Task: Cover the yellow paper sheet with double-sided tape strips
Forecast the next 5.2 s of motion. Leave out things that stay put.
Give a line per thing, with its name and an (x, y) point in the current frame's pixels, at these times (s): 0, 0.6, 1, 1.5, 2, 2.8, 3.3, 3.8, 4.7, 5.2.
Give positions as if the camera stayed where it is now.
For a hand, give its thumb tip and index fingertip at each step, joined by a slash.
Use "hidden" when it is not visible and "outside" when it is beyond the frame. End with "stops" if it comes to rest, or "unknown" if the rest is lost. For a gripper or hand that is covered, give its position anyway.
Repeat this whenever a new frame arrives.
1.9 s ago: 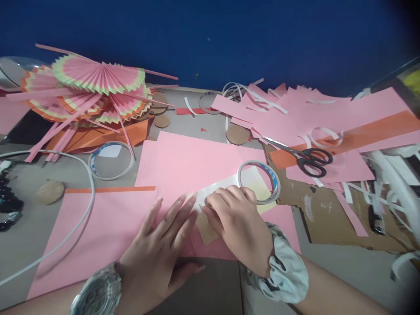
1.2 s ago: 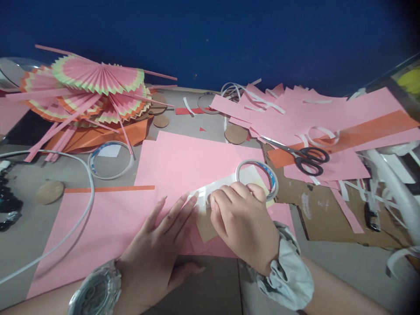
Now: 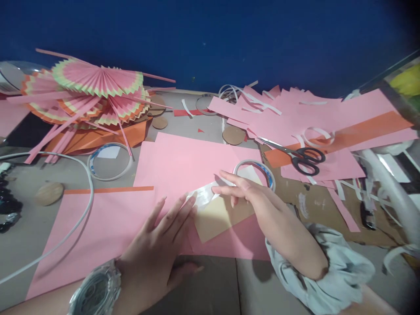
double-sided tape roll: (254, 180) (254, 180) (257, 180) (263, 175) (272, 174) (280, 176) stops
left hand: (200, 261)/(197, 210) (200, 263)/(197, 210) (196, 258)/(197, 208) (195, 260)/(198, 209) (195, 257)/(199, 208) (195, 255)/(198, 208) (195, 257)/(197, 210) (199, 259)/(196, 211) (202, 260)/(197, 212) (208, 259)/(209, 206)
right hand: (243, 180)/(218, 190) (234, 191)/(223, 179) (243, 200)/(250, 196) (271, 193)/(268, 195) (292, 188)/(281, 193) (244, 200)/(237, 189) (243, 193)/(243, 197) (231, 192)/(241, 196) stops

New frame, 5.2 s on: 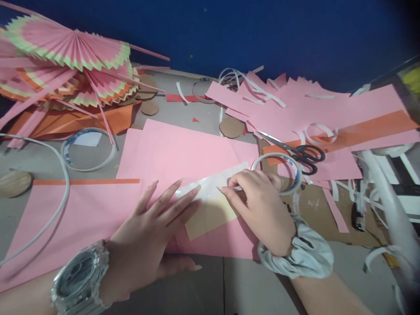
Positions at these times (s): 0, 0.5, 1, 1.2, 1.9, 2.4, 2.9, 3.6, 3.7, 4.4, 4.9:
pale yellow paper sheet: (216, 199) (218, 200) (218, 200) (218, 202) (211, 205) (213, 206) (194, 214) stops
double-sided tape roll: (276, 174) (276, 174) (276, 174) (276, 174) (274, 175) (275, 174) (261, 175) (259, 177) stops
left hand: (194, 259)/(199, 203) (202, 246)/(212, 198) (156, 253)/(177, 212) (171, 253)/(187, 209) (174, 264)/(179, 216) (169, 261)/(180, 215) (137, 268)/(156, 219) (195, 249)/(206, 203) (194, 252)/(204, 202) (194, 257)/(207, 210) (195, 259)/(204, 204)
right hand: (224, 187)/(232, 192) (227, 187)/(233, 192) (226, 186)/(233, 190) (227, 187)/(233, 191) (248, 180)/(238, 187) (281, 169)/(258, 173) (247, 192)/(247, 181) (234, 194)/(233, 196) (227, 195)/(233, 199) (222, 195)/(232, 201) (222, 194)/(232, 200)

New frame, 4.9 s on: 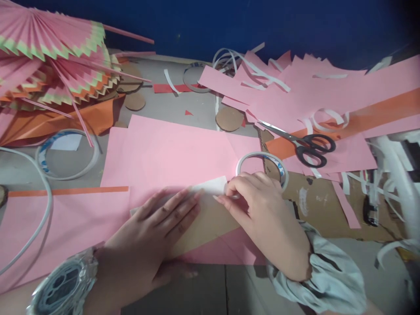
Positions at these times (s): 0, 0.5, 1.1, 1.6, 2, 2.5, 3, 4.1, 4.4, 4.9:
pale yellow paper sheet: (189, 221) (188, 221) (189, 221) (188, 220) (184, 225) (186, 225) (187, 228) (179, 231) (181, 231) (180, 228)
left hand: (193, 268)/(200, 208) (190, 265)/(204, 214) (193, 270)/(201, 210) (189, 261)/(199, 209) (161, 270)/(179, 219) (187, 243)/(209, 205) (196, 269)/(197, 212) (198, 266)/(200, 213) (212, 251)/(220, 208) (214, 260)/(218, 207)
right hand: (220, 196)/(232, 201) (220, 194)/(232, 200) (221, 194)/(232, 200) (220, 195)/(231, 200) (220, 194)/(232, 200) (222, 194)/(231, 201) (222, 195)/(232, 200) (261, 180)/(240, 184) (234, 199)/(230, 198) (231, 194)/(233, 200)

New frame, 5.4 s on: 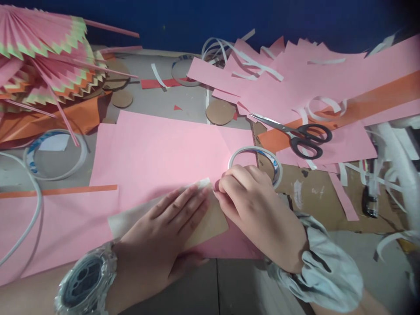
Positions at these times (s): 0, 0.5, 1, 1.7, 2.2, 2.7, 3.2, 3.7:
pale yellow paper sheet: (171, 224) (171, 224) (171, 226) (171, 231) (173, 226) (172, 228) (170, 230) (174, 253)
double-sided tape roll: (255, 170) (257, 171) (260, 174) (265, 177) (267, 178) (262, 177) stops
left hand: (204, 256)/(208, 203) (204, 255)/(210, 206) (197, 255)/(203, 204) (216, 218)/(214, 170) (215, 218)/(214, 174) (218, 217)/(214, 174) (215, 223)/(214, 186) (220, 218)/(210, 214)
right hand: (219, 189)/(222, 192) (221, 189)/(222, 193) (218, 191)/(220, 193) (226, 191)/(225, 197) (233, 194)/(228, 202) (232, 194)/(229, 205) (230, 199)/(228, 208) (251, 181)/(241, 183)

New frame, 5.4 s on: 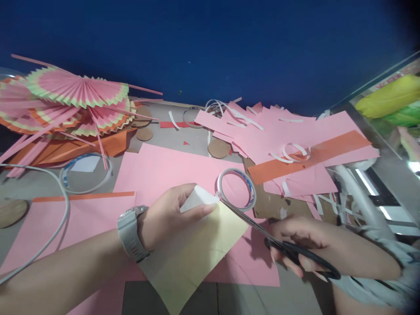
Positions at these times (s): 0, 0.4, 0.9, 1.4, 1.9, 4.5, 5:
black-handled scissors: hidden (267, 238) (263, 236) (260, 235) (258, 234) stops
left hand: (217, 204)/(198, 210) (217, 205)/(203, 213) (217, 207)/(206, 216) (216, 204)/(204, 214) (216, 203)/(202, 212) (213, 200)/(201, 210) (213, 199)/(197, 210)

